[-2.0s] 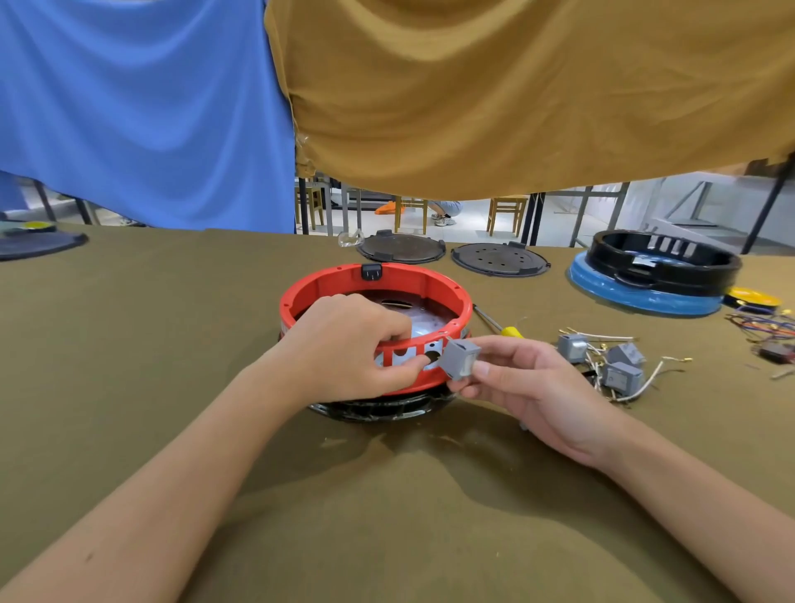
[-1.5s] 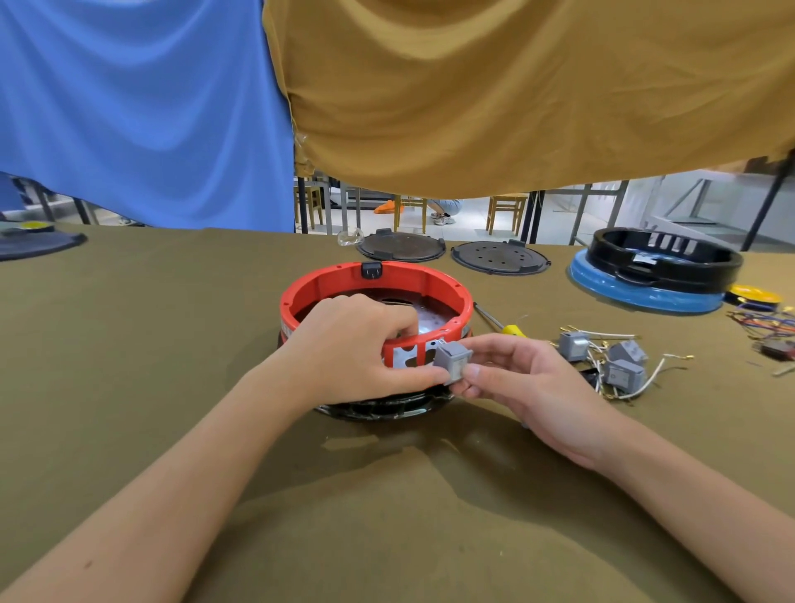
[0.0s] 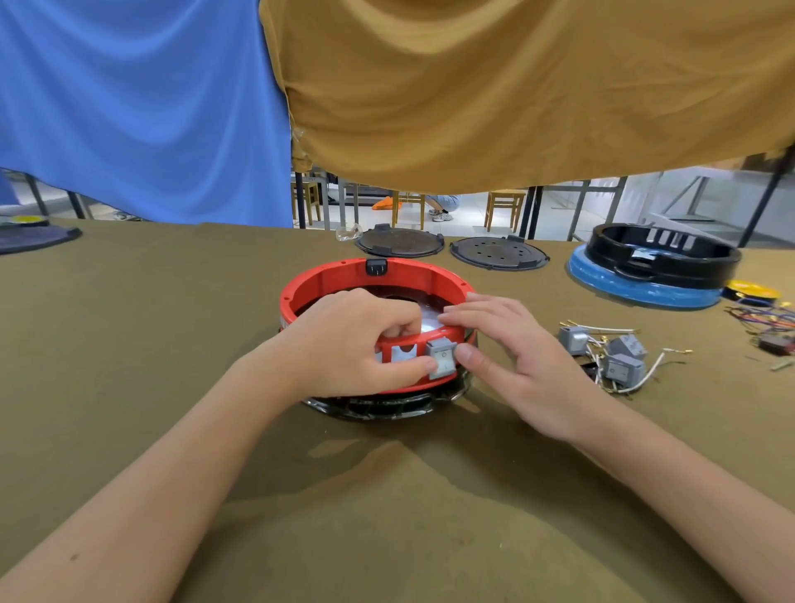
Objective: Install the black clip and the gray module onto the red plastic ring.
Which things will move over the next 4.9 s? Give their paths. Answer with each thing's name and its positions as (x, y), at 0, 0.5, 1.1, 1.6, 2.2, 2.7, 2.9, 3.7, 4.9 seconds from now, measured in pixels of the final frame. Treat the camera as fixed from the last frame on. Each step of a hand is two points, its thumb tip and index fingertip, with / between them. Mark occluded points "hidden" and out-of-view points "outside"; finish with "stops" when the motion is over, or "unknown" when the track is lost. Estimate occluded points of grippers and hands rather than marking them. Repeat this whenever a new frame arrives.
red plastic ring on black base: (378, 329) (390, 329) (390, 329) (391, 329) (389, 329) (390, 328) (391, 328) (393, 329) (401, 324)
gray switch module: (441, 357) (430, 366) (430, 367) (430, 367) (427, 366) (426, 364) (426, 364) (431, 362) (469, 342)
left hand: (435, 361)/(397, 351) (422, 356)/(386, 355) (425, 350)/(381, 354) (424, 349)/(385, 355) (423, 349)/(384, 357) (419, 347)/(381, 354) (423, 344)/(384, 355) (419, 373)/(378, 362) (430, 357)/(418, 352)
right hand: (457, 345)/(441, 315) (448, 352)/(438, 330) (448, 345)/(438, 333) (446, 344)/(438, 334) (443, 344)/(436, 332) (443, 346)/(436, 332) (440, 344)/(439, 331) (441, 365)/(437, 333) (567, 323)/(569, 316)

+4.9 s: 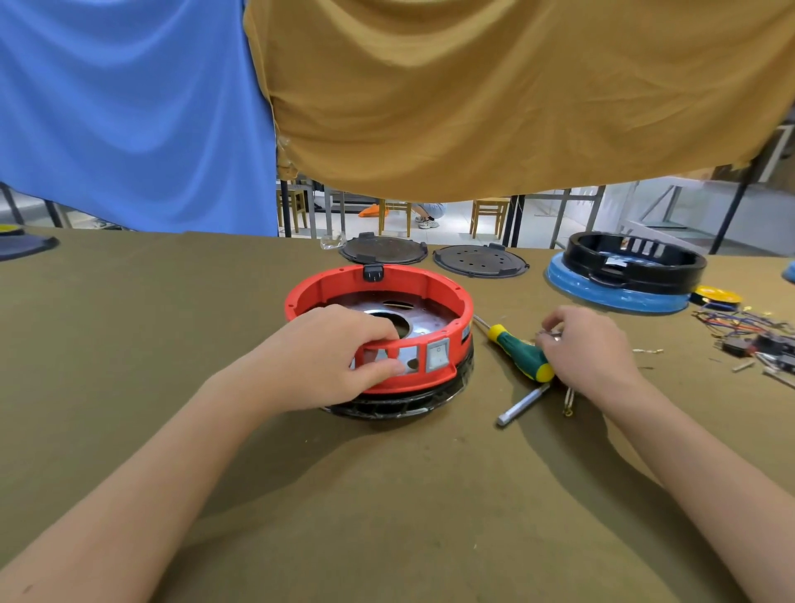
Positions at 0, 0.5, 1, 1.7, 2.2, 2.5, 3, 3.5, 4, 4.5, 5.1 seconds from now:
gray switch module: hidden (483, 312) (461, 321) (448, 342) (435, 366) (430, 366) (426, 361) (428, 361) (425, 363) stops
left hand: (409, 364)/(397, 360) (398, 358)/(398, 345) (400, 358)/(394, 346) (401, 358)/(392, 352) (400, 359)/(392, 351) (403, 360)/(395, 352) (409, 360)/(401, 351) (418, 362)/(402, 350) (416, 359)/(397, 352) (409, 353)/(391, 352) (410, 348)/(386, 353)
right hand: (542, 329)/(545, 323) (497, 310)/(481, 293) (475, 324)/(465, 302) (455, 361)/(457, 329) (440, 378)/(451, 354) (432, 378)/(443, 351) (420, 369)/(437, 347) (430, 361)/(434, 344) (441, 342)/(428, 320) (435, 343)/(423, 331) (433, 341)/(424, 333)

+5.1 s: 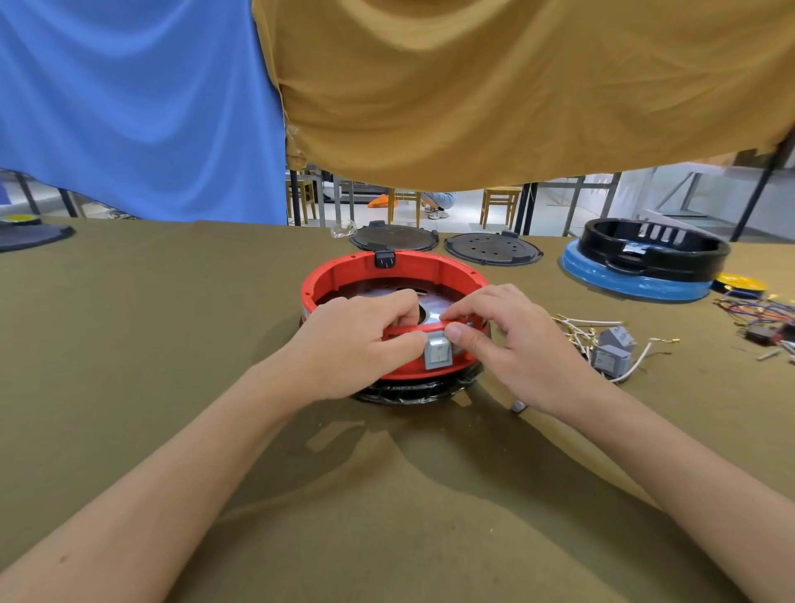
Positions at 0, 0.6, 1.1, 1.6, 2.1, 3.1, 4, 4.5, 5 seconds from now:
gray switch module: (437, 351) (434, 351) (437, 352) (436, 351) (436, 348) (432, 349) (462, 339) stops
gray switch module: (611, 359) (611, 359) (611, 359) (611, 359) (611, 359) (611, 359) (611, 359) (596, 336) (582, 314)
left hand: (425, 332)/(400, 338) (428, 332)/(402, 335) (429, 331)/(402, 336) (428, 337)/(399, 336) (421, 344)/(400, 335) (421, 335)/(400, 336) (403, 342)/(401, 338) (403, 344)/(418, 335) (404, 340)/(421, 332)
right hand: (448, 326)/(438, 318) (451, 328)/(439, 318) (450, 326)/(438, 317) (451, 331)/(438, 319) (453, 344)/(439, 318) (448, 330)/(440, 322) (500, 299)/(483, 285) (583, 357)/(573, 345) (590, 349)/(589, 345)

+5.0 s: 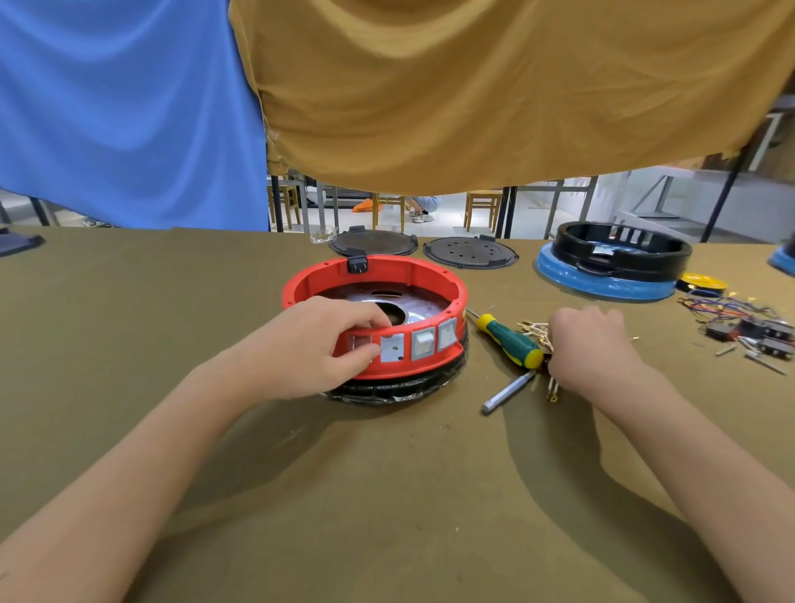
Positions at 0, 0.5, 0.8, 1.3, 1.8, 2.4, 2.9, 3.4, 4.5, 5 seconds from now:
gray switch module: (545, 316) (530, 296) (467, 303) (446, 305) (433, 318) (421, 351) (418, 349) (418, 355) (414, 356) (411, 354)
left hand: (375, 345)/(393, 336) (385, 342)/(401, 324) (388, 340)/(385, 334) (391, 341)/(388, 334) (392, 341)/(388, 335) (391, 339)/(387, 336) (400, 342)/(397, 339) (415, 350)/(389, 351) (404, 341)/(388, 351) (404, 340)/(393, 340)
right hand: (558, 349)/(558, 345) (521, 291)/(511, 274) (474, 301)/(468, 279) (458, 311)/(445, 286) (446, 319)/(428, 303) (414, 381)/(414, 336) (413, 373)/(409, 331) (410, 377)/(411, 335) (432, 335)/(415, 320) (424, 343)/(422, 328)

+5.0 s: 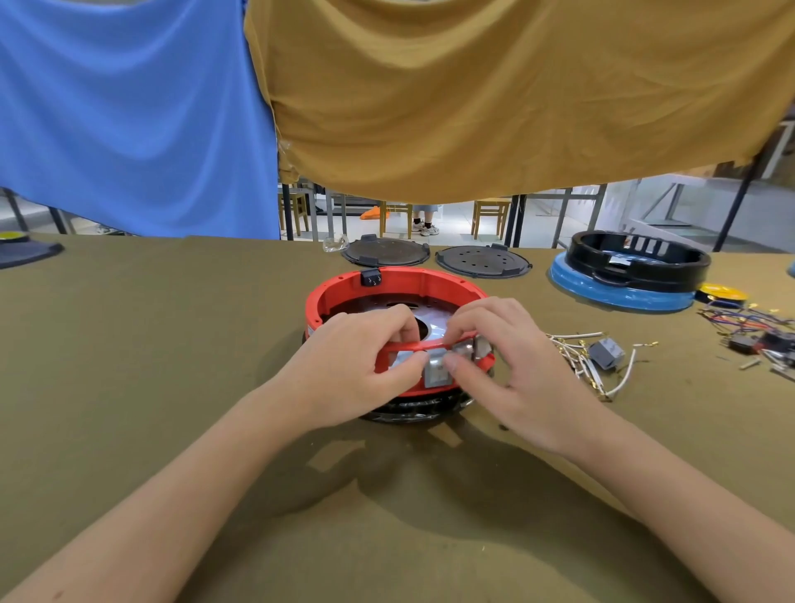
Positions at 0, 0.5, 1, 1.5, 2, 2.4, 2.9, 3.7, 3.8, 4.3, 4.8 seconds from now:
left hand: (426, 352)/(414, 353) (400, 353)/(413, 350) (411, 351)/(422, 349) (414, 352)/(423, 351) (423, 357)/(419, 354) (424, 357)/(418, 353) (423, 355)/(412, 355) (424, 350)/(409, 354) (423, 355)/(409, 354) (421, 354)/(406, 356) (426, 366)/(407, 356)
right hand: (445, 356)/(443, 341) (438, 384)/(434, 352) (435, 385)/(433, 351) (434, 384)/(430, 352) (437, 384)/(433, 347) (447, 351)/(432, 340) (454, 353)/(438, 332) stops

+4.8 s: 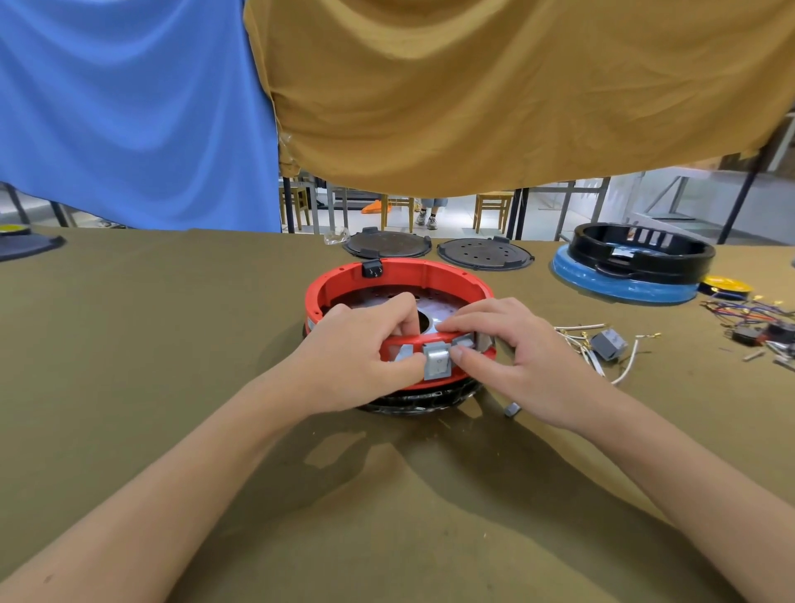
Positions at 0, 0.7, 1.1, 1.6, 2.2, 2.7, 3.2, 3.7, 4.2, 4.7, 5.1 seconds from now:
gray switch module: (436, 361) (435, 361) (435, 358) (435, 356) (422, 355) (424, 355) (424, 356) (466, 343) stops
gray switch module: (609, 344) (609, 344) (609, 344) (609, 344) (609, 344) (609, 344) (609, 344) (609, 344) (587, 317) (567, 292) (516, 290)
left hand: (427, 356)/(408, 345) (423, 340)/(407, 346) (422, 356)/(412, 345) (426, 367)/(377, 363) (410, 365)/(378, 360) (428, 358)/(383, 362) (425, 358)/(383, 363) (426, 369)/(401, 354) (417, 348)/(413, 337) (420, 348)/(428, 338) (418, 346)/(427, 337)
right hand: (454, 346)/(435, 325) (449, 341)/(433, 327) (454, 342)/(433, 326) (448, 368)/(433, 323) (437, 364)/(439, 326) (451, 357)/(439, 325) (456, 354)/(440, 319) (478, 349)/(454, 312) (571, 325)/(566, 295) (558, 292)/(543, 273) (498, 297)/(490, 280)

